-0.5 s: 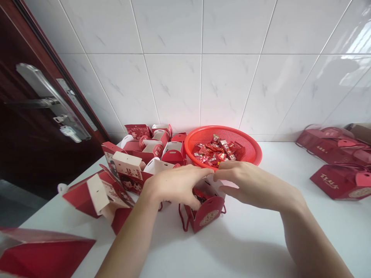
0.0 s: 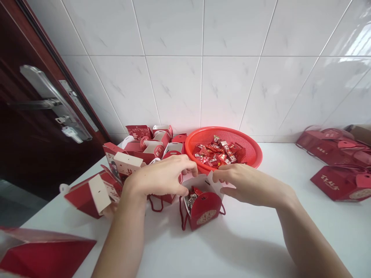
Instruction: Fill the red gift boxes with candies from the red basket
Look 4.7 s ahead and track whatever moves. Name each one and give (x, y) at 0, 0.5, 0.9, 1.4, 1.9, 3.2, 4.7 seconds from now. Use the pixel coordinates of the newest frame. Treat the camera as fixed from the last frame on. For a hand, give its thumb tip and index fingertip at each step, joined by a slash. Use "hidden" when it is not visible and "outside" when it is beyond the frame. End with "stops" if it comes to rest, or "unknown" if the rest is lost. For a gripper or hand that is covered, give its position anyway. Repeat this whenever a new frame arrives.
red gift box with cord handles and round emblem: (203, 206) (202, 206) (201, 207) (201, 210) (200, 211) (194, 221) (197, 222)
left hand: (185, 192)/(194, 182) (198, 190)/(198, 178) (202, 193)/(196, 175) (201, 196)/(197, 178) (200, 196)/(197, 179) (194, 203)/(201, 184) (195, 209)/(202, 189)
right hand: (226, 187)/(224, 193) (211, 184)/(217, 197) (212, 199)/(214, 195) (218, 214)/(206, 195) (221, 205)/(207, 225) (218, 228)/(221, 225) (206, 210)/(208, 198)

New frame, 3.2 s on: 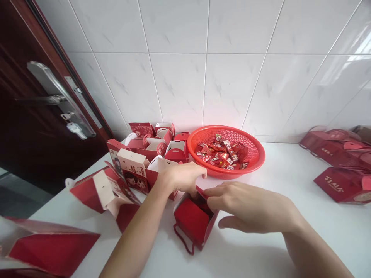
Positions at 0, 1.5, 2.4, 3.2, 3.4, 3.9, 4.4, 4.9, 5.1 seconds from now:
red gift box with cord handles and round emblem: (196, 219) (199, 220) (206, 213) (208, 210) (207, 213) (209, 189) (217, 202) (215, 208) (219, 208)
left hand: (195, 200)/(203, 182) (197, 207)/(204, 187) (206, 195)/(201, 185) (210, 190)/(203, 176) (210, 185)/(205, 168) (201, 162)/(207, 152) (213, 169)/(219, 164) (214, 172)/(221, 161) (218, 172)/(225, 161)
right hand: (220, 225)/(222, 222) (207, 208)/(210, 196) (214, 210)/(218, 200) (229, 214)/(228, 210) (235, 204)/(228, 195) (236, 163)/(221, 148) (228, 172)/(218, 147) (213, 183)/(211, 153) (215, 176)/(212, 155)

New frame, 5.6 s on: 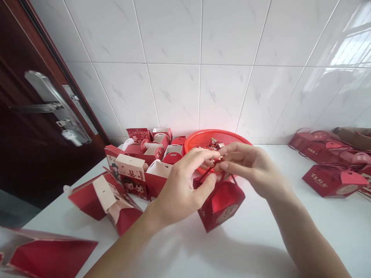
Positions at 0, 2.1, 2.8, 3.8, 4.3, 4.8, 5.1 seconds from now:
red gift box with cord handles and round emblem: (221, 203) hidden (349, 178) stops
red and cream gift box with cartoon couple: (117, 205) (117, 205) (117, 205) (117, 205) (117, 205) (121, 227) (154, 202)
left hand: (213, 174)/(223, 159) (210, 176)/(216, 167) (210, 178)/(217, 169) (227, 230)/(239, 216) outside/(225, 274) (121, 180)/(130, 174) (178, 200)/(175, 148)

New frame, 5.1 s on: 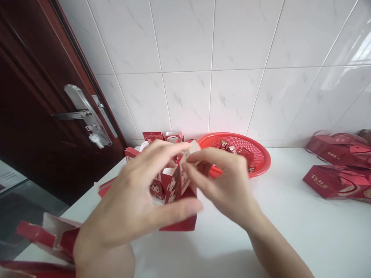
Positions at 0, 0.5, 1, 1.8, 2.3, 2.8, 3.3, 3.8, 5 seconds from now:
red and cream gift box with cartoon couple: (181, 197) (231, 199) (225, 190) (248, 222) (252, 223) (233, 195) stops
left hand: (200, 197)/(196, 149) (229, 170)/(230, 151) (221, 175)/(229, 158) (242, 190)/(247, 189) (244, 191)/(250, 190) (225, 172)/(229, 169) (227, 173)/(231, 170) (228, 173)/(232, 171) (224, 148)/(222, 145)
right hand: (188, 164)/(182, 170) (225, 161)/(216, 164) (232, 162)/(249, 164) (227, 172)/(218, 158) (225, 165)/(212, 157) (225, 151)/(226, 155) (227, 172)/(220, 167) (227, 161)/(226, 160) (233, 175)/(225, 171)

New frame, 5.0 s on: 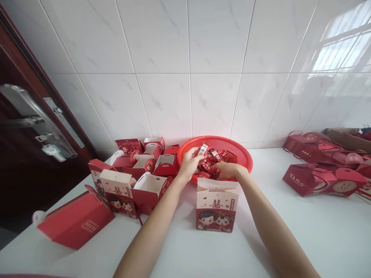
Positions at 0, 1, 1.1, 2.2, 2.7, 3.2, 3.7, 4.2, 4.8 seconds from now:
right hand: (217, 183)/(209, 178) (215, 159)/(213, 153) (212, 157)/(213, 152) (209, 156)/(212, 153) (213, 145)/(210, 154) (219, 184)/(213, 187) (221, 180)/(219, 179) (213, 153)/(218, 155) (213, 153)/(215, 154)

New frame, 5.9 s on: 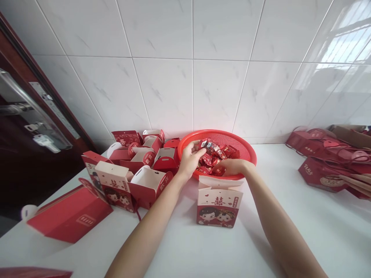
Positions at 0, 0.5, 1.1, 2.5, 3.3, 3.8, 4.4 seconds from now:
right hand: (219, 177)/(214, 173) (220, 177)/(214, 180) (217, 152)/(212, 154) (210, 146)/(210, 151) (212, 141)/(215, 148) (213, 143)/(212, 156) (221, 159)/(219, 163)

